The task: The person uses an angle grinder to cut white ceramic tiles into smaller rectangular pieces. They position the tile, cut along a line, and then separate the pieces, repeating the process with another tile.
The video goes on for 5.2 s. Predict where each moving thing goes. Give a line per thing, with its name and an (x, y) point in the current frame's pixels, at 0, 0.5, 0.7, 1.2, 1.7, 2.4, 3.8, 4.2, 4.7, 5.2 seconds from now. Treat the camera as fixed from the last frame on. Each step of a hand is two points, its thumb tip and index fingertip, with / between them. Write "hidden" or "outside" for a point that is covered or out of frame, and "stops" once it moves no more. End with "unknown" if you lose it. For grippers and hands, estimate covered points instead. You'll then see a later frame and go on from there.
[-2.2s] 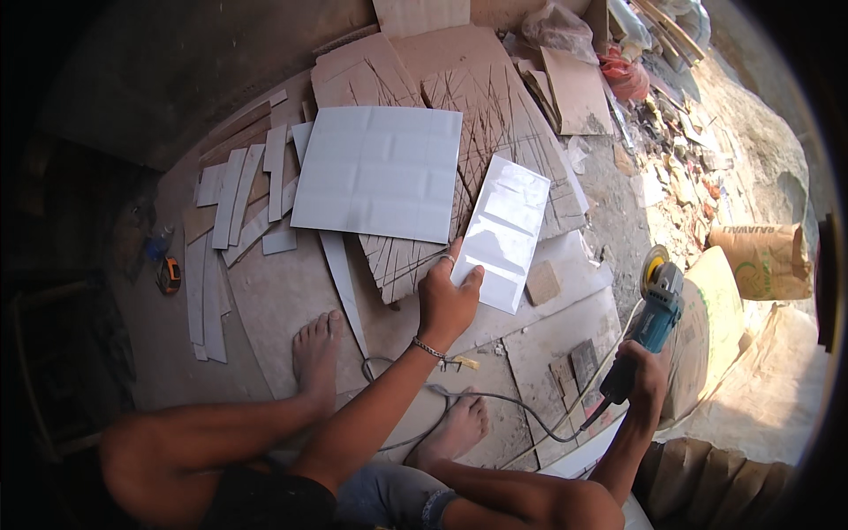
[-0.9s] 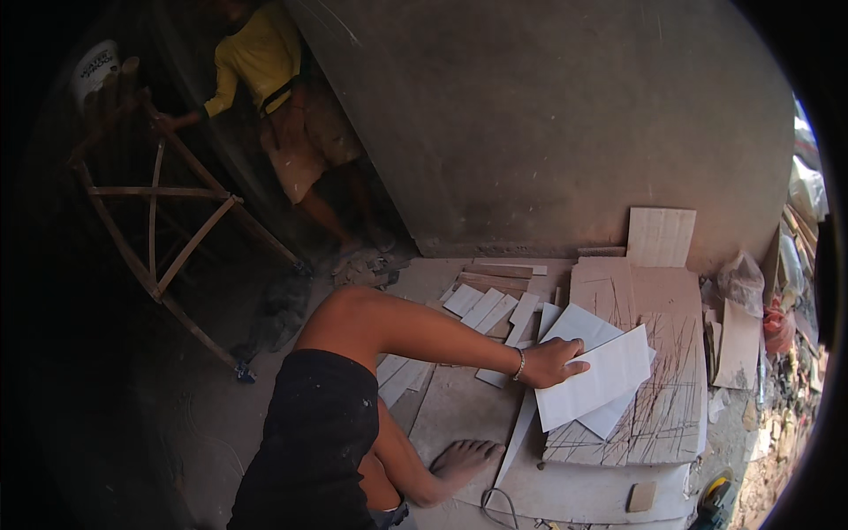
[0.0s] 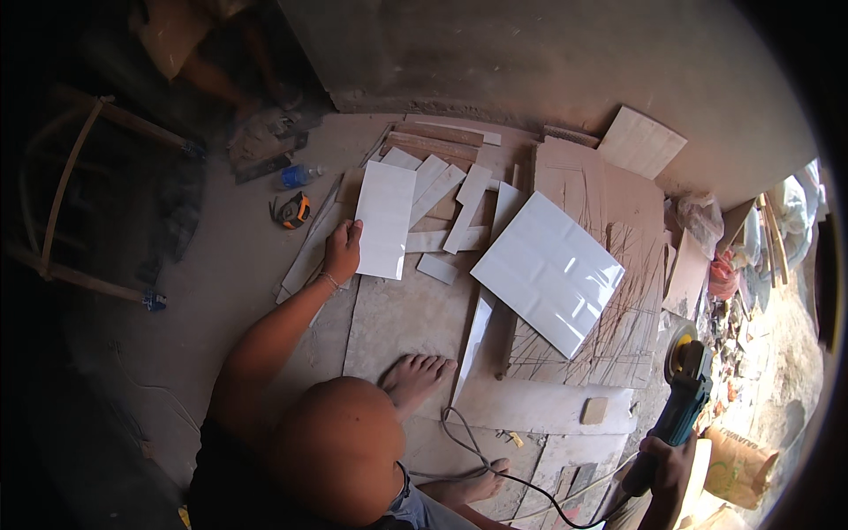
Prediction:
small rectangular white tile piece: (384, 220) (395, 196) (393, 194) (415, 182) stops
teal corded angle grinder: (677, 413) (658, 400) (655, 399) (625, 380) (583, 322) (539, 284) (594, 247) stops
left hand: (359, 221)/(356, 235) (372, 198)/(369, 211) (371, 201)/(363, 206) (439, 265)/(428, 265) (538, 392)/(551, 382) (472, 349)/(495, 350) (598, 267)/(582, 256) stops
right hand: (651, 447)/(671, 425) (624, 434)/(640, 420) (618, 432)/(631, 419) (598, 399)/(601, 399) (555, 327)/(566, 334) (512, 304)/(524, 307) (564, 269)/(576, 275) stops

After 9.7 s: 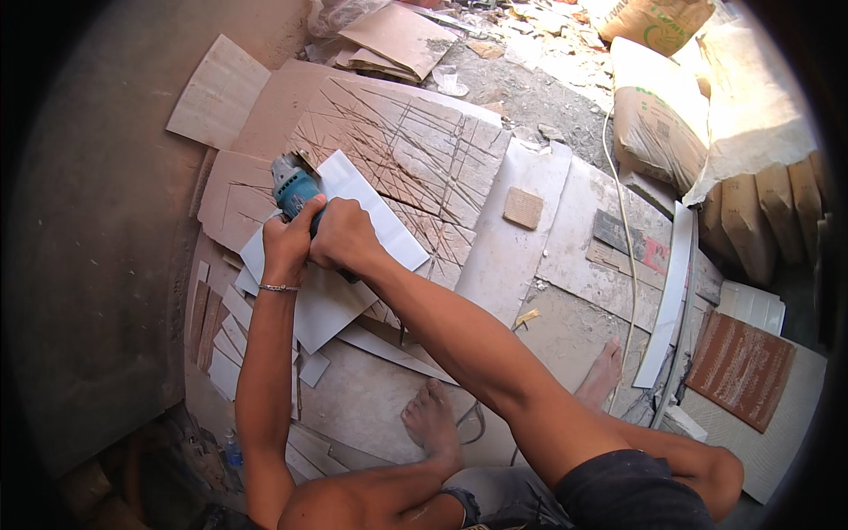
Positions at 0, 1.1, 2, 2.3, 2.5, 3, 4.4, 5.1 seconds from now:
right hand: (325, 250)/(333, 231) (326, 251)/(335, 233) (325, 253)/(336, 234) (330, 258)/(338, 238) (329, 258)/(340, 239) (327, 257)/(342, 240) (334, 265)/(343, 246) (337, 266)/(345, 248)

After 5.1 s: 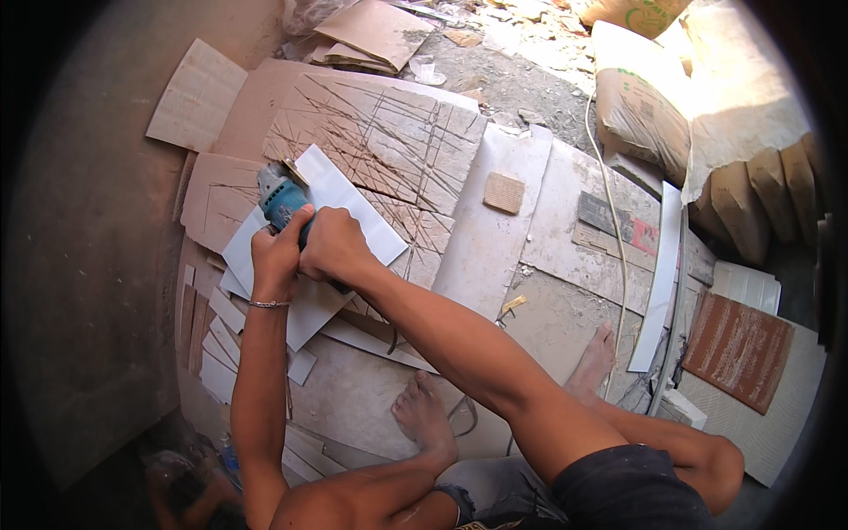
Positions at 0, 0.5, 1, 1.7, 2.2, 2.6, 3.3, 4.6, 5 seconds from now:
teal corded angle grinder: (288, 208) (290, 209) (291, 212) (292, 213) (293, 213) (294, 215) (297, 218) (300, 222) (302, 223)

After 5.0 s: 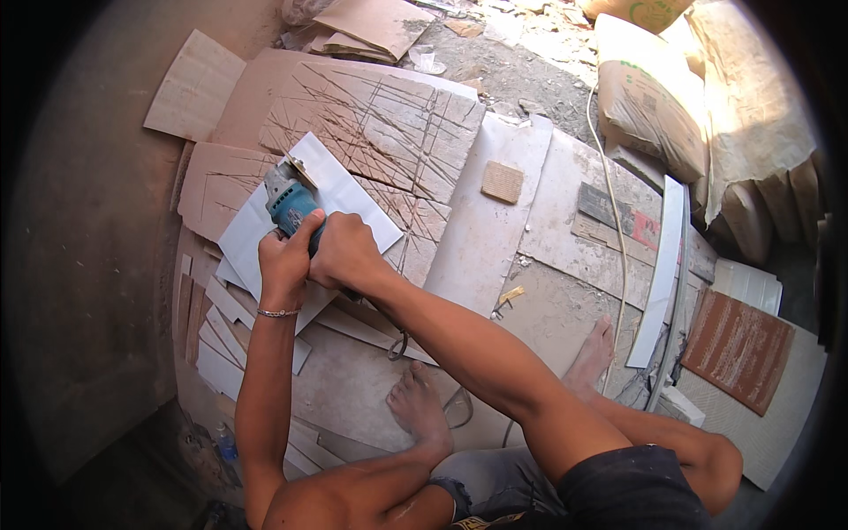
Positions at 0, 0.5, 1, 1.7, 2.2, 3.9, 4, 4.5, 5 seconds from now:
teal corded angle grinder: (297, 211) (299, 212) (298, 214) (300, 216) (300, 218) (307, 224) stops
left hand: (316, 212)/(315, 225) (321, 214)/(317, 228) (321, 215)/(317, 228) (323, 218)/(319, 230) (324, 219)/(319, 232) (331, 226)/(326, 238) stops
right hand: (321, 266)/(335, 248) (323, 266)/(337, 248) (316, 266)/(338, 249) (324, 268)/(341, 253) (324, 269)/(342, 255) (330, 275)/(348, 258) (329, 276)/(348, 257) (338, 280)/(350, 261) (338, 280)/(350, 262)

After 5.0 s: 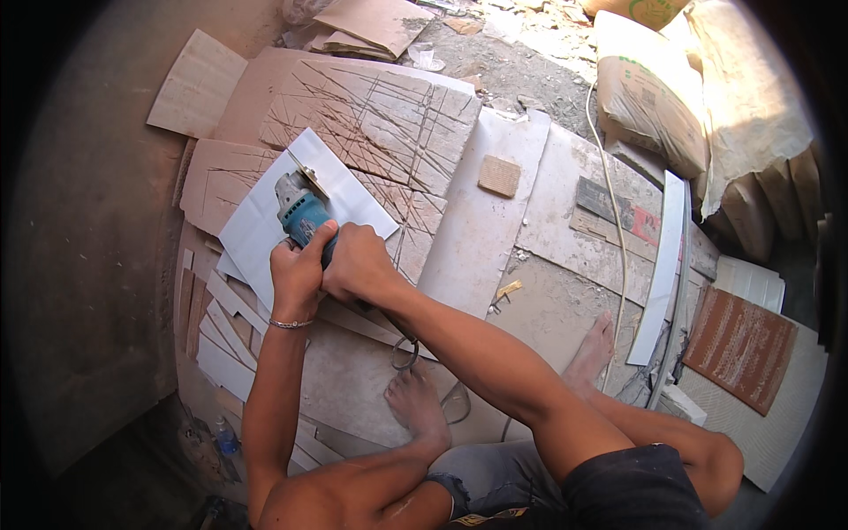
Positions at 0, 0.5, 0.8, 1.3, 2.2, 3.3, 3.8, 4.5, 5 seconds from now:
teal corded angle grinder: (309, 221) (311, 222) (311, 223) (312, 224) (314, 230) (318, 234) (319, 235) (322, 239) (323, 241)
left hand: (332, 223)/(327, 235) (334, 225)/(328, 237) (334, 227)/(329, 238) (335, 228)/(329, 239) (338, 232)/(331, 243) (341, 235)/(337, 249) (343, 236)/(338, 249) (345, 239)/(339, 252) (347, 242)/(340, 255)
right hand: (336, 273)/(348, 255) (337, 276)/(349, 257) (338, 277)/(350, 257) (339, 279)/(351, 259) (342, 283)/(355, 263) (345, 286)/(358, 267) (347, 288)/(360, 268) (350, 293)/(363, 271) (352, 294)/(365, 275)

